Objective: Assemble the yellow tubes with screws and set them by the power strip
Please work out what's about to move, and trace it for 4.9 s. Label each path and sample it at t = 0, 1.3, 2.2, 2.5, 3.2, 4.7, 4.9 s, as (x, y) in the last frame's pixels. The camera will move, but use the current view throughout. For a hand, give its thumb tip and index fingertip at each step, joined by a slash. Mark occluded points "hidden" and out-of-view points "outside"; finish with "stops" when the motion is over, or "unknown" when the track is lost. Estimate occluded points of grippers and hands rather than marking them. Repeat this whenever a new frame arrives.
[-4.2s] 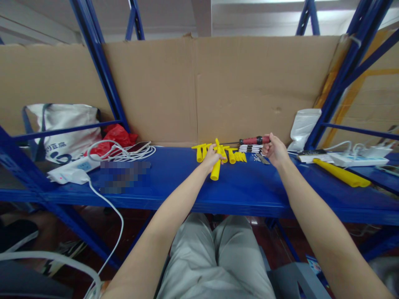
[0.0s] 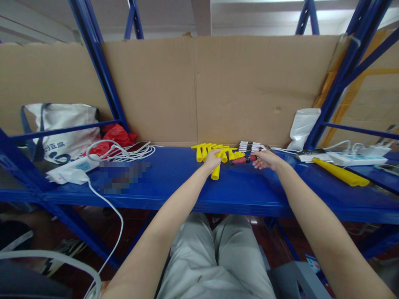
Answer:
yellow T-shaped tube handle: (217, 166) (220, 166) (220, 166) (220, 166) (220, 166) (193, 151) (203, 149)
black and white packaging card: hidden (267, 152) (265, 138) (264, 133) (231, 143) (234, 143) (231, 146)
right hand: (250, 155)/(251, 157) (258, 156)/(260, 153) unknown

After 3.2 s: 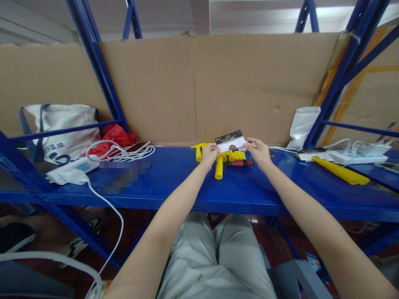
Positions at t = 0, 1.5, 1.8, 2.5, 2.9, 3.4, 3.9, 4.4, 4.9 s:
yellow T-shaped tube handle: (219, 165) (192, 150) (203, 148) (223, 158) (236, 163) (240, 165) stops
black and white packaging card: (231, 142) (234, 143) (231, 146) (227, 146) (228, 146) (231, 141) (228, 143) (224, 145) (222, 147)
left hand: (218, 148)/(219, 146) (198, 144)/(198, 144) (205, 144)/(206, 145) unknown
right hand: (242, 144)/(244, 140) (243, 144)/(248, 146) (241, 147)/(245, 148) (237, 147)/(242, 147) (237, 146)/(241, 147) (240, 143)/(245, 145) (237, 145)/(243, 147) (234, 149)/(241, 149) (228, 159)/(228, 154)

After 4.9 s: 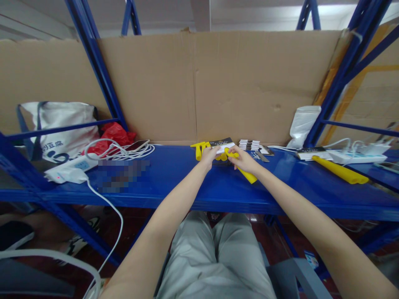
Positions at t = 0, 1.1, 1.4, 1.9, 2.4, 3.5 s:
yellow T-shaped tube handle: (239, 164) (306, 149) (334, 157) (333, 161) (331, 165) hidden
black and white packaging card: (222, 146) (282, 127) (318, 139) (317, 145) (317, 150) hidden
left hand: (220, 147)/(220, 146) (214, 148)/(212, 143) (217, 150)/(216, 145) (217, 152)/(217, 147) (217, 152)/(219, 147) (217, 153)/(221, 152)
right hand: (228, 158)/(228, 153) (288, 141)/(281, 136) (320, 154)/(313, 149) unknown

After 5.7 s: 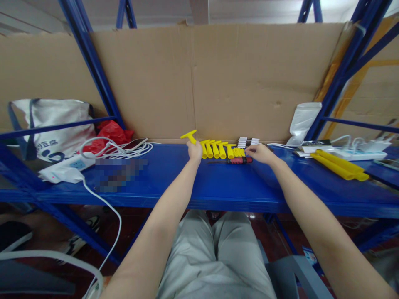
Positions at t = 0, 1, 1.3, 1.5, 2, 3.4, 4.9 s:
yellow T-shaped tube handle: hidden (232, 152) (225, 155) (217, 158) (212, 159) stops
thin metal blade: hidden hidden hidden hidden hidden (261, 154) (231, 150)
right hand: (247, 152)/(244, 154) (252, 145)/(249, 144) (245, 148)/(243, 149) (238, 153)/(234, 155) (259, 148)/(255, 148) (255, 150)/(262, 154) (233, 154)/(235, 157)

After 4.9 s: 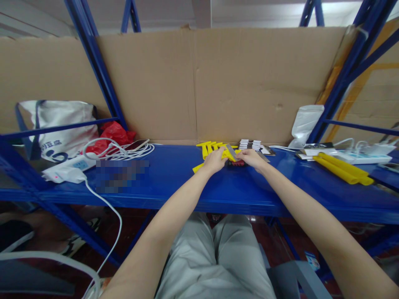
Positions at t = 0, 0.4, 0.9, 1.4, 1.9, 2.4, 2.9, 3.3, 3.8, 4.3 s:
small yellow clamp plate: hidden hidden hidden hidden hidden (243, 154) (243, 154) (245, 153) (252, 147) (249, 146)
left hand: (226, 158)/(226, 149) (227, 157)/(232, 150) (229, 158)/(235, 152) (229, 158)/(236, 152) (229, 158)/(237, 152) (230, 159)/(235, 153) (230, 152)/(236, 146) (229, 150)/(235, 144) (231, 157)/(236, 153) (232, 161)/(236, 156)
right hand: (235, 156)/(236, 159) (236, 155)/(235, 157) (236, 156)/(236, 157) (237, 156)/(237, 158) (238, 155)/(237, 157) (246, 155)/(247, 158) (244, 157)/(247, 158) (244, 155)/(248, 155) (257, 143)/(257, 146) (248, 144)/(247, 144)

